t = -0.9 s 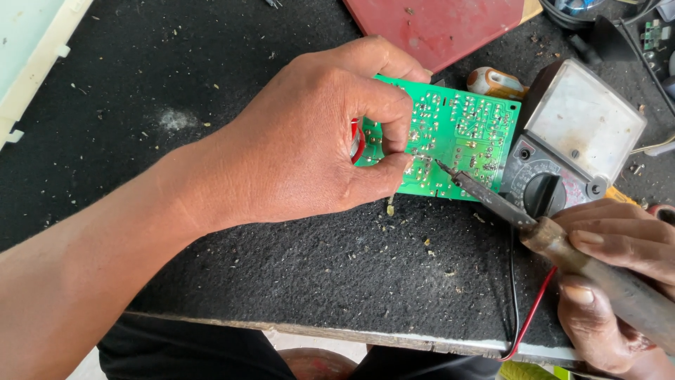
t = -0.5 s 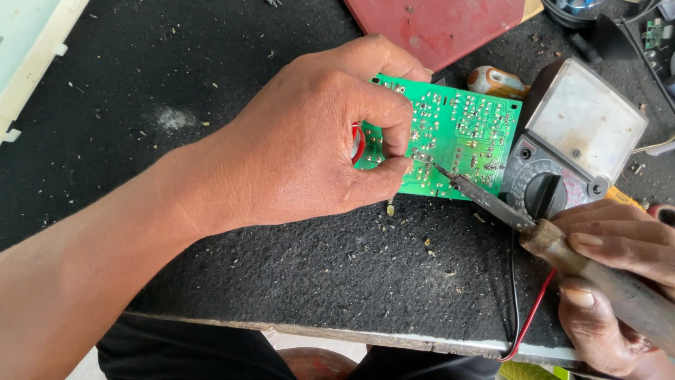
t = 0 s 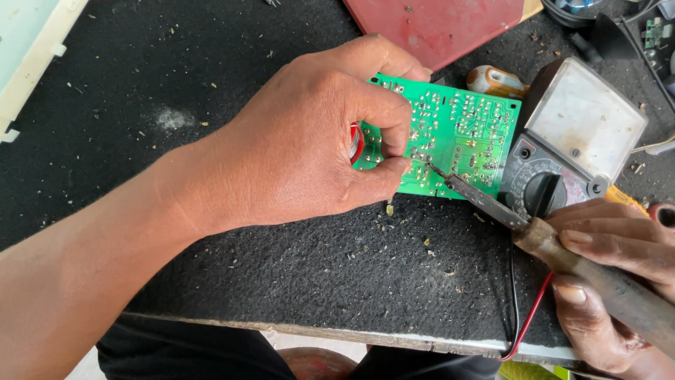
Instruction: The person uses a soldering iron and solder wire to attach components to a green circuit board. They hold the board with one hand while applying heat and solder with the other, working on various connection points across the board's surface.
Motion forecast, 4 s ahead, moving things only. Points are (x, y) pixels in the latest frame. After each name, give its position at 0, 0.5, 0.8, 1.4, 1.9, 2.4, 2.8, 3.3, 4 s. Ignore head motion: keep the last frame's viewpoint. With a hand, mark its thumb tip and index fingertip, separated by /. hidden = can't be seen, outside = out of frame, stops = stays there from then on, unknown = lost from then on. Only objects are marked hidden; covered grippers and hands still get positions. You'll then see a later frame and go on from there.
right hand: (568, 284)/(576, 244) (566, 284)/(575, 247) (567, 284)/(575, 247) (566, 282)/(577, 246) (568, 286)/(576, 248) (568, 287)/(577, 249) (579, 293)/(588, 248) (569, 288)/(575, 247) (565, 290)/(570, 251)

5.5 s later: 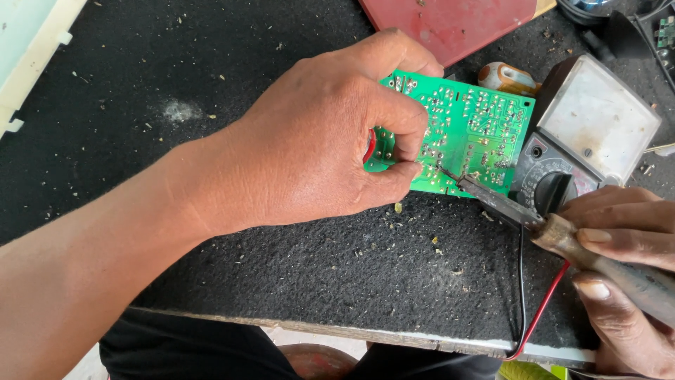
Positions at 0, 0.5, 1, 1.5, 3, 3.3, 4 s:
soldering iron with wooden handle: (560, 235) (561, 235) (559, 237) (559, 236) hidden (572, 234) (604, 325)
left hand: (408, 169)/(383, 172) (409, 170)/(388, 173) (409, 166)/(390, 169) (411, 165)/(389, 171) (413, 165)/(391, 172) (414, 166)/(392, 173) (431, 163)/(403, 168)

